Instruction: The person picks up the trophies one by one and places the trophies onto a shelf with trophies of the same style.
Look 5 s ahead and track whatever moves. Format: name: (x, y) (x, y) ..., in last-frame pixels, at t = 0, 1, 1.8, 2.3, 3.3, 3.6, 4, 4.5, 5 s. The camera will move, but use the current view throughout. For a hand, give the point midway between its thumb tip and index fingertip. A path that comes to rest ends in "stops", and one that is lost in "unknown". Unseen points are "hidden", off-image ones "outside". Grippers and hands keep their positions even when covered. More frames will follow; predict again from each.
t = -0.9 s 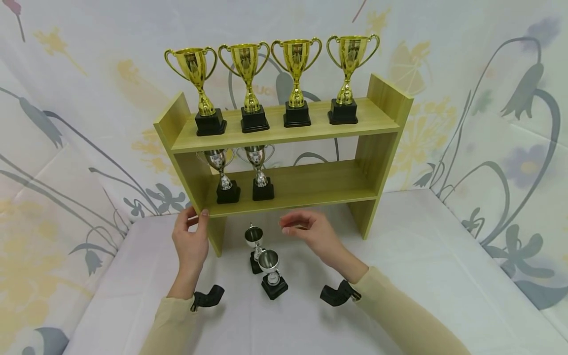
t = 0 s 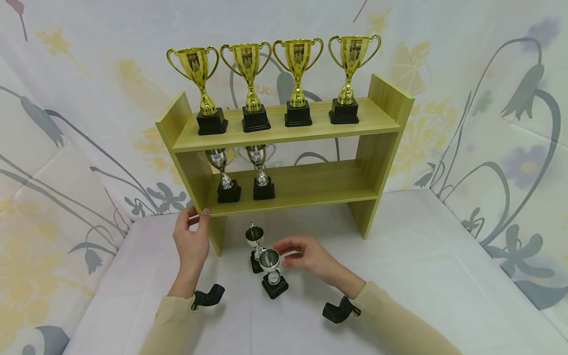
small silver trophy with black base: (272, 275) (272, 275) (272, 275) (272, 275) (274, 272) (276, 271) (277, 266) (283, 259) (288, 251)
right hand: (280, 256) (272, 271) (271, 273) (272, 274) (273, 270) (274, 267) (275, 262) (281, 256) (289, 251)

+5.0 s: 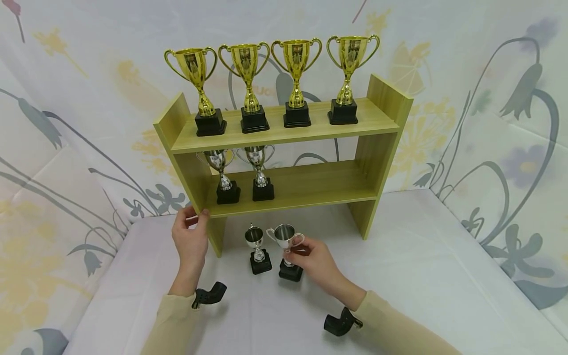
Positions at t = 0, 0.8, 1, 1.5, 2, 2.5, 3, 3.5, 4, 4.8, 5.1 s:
small silver trophy with black base: (288, 252) (295, 244) (296, 243) (299, 236) (303, 232) (306, 229) (309, 221) (313, 212) (315, 207) (319, 194) (320, 188)
right hand: (288, 252) (295, 243) (295, 241) (298, 235) (302, 230) (304, 227) (308, 220) (311, 211) (314, 206) (318, 192) (318, 186)

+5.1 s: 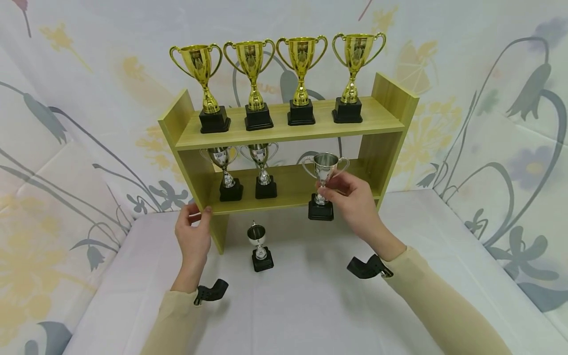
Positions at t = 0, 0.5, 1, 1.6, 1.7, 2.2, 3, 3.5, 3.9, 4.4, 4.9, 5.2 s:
small silver trophy with black base: (323, 186) (318, 181) (312, 174) (306, 169) (305, 169) (304, 169) (300, 168) stops
right hand: (322, 185) (317, 180) (311, 174) (307, 166) stops

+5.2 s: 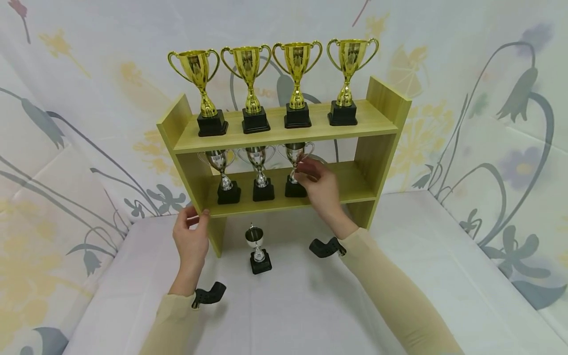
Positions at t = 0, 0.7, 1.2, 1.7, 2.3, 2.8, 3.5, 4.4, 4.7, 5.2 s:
right hand: (299, 167) (304, 174) (306, 183) (296, 199) (288, 219) (279, 234) (273, 246) (263, 250) (259, 251) (258, 252)

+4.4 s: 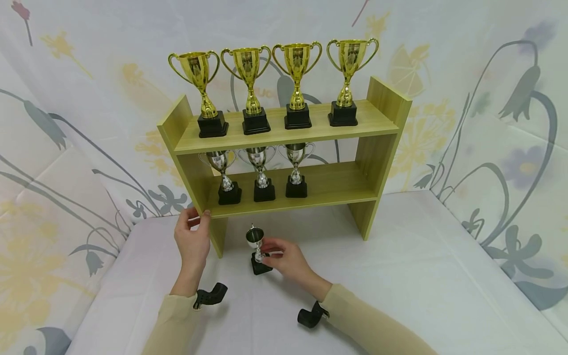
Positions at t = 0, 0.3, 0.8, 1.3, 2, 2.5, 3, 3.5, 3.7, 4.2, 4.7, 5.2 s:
small silver trophy with black base: (257, 249) (257, 250) (257, 250) (257, 250) (258, 250) (257, 250) (261, 249) (263, 247) (265, 245) (271, 243) (277, 240) (282, 238)
right hand: (264, 250) (260, 251) (259, 253) (259, 253) (259, 251) (258, 250) (261, 248) (265, 247) (267, 245) (270, 243) (276, 240) (281, 237)

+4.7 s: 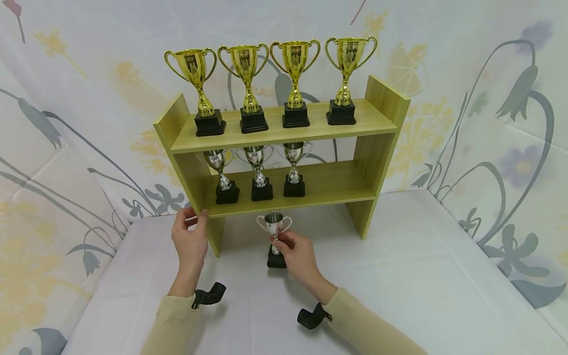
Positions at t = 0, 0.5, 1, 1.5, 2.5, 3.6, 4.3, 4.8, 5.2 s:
small silver trophy with black base: (275, 240) (280, 238) (286, 236) (295, 232) (316, 226) (340, 207) (352, 190) (356, 179) (356, 175)
right hand: (274, 239) (279, 237) (286, 235) (295, 231) (315, 225) (339, 207) (351, 188) (355, 176) (355, 171)

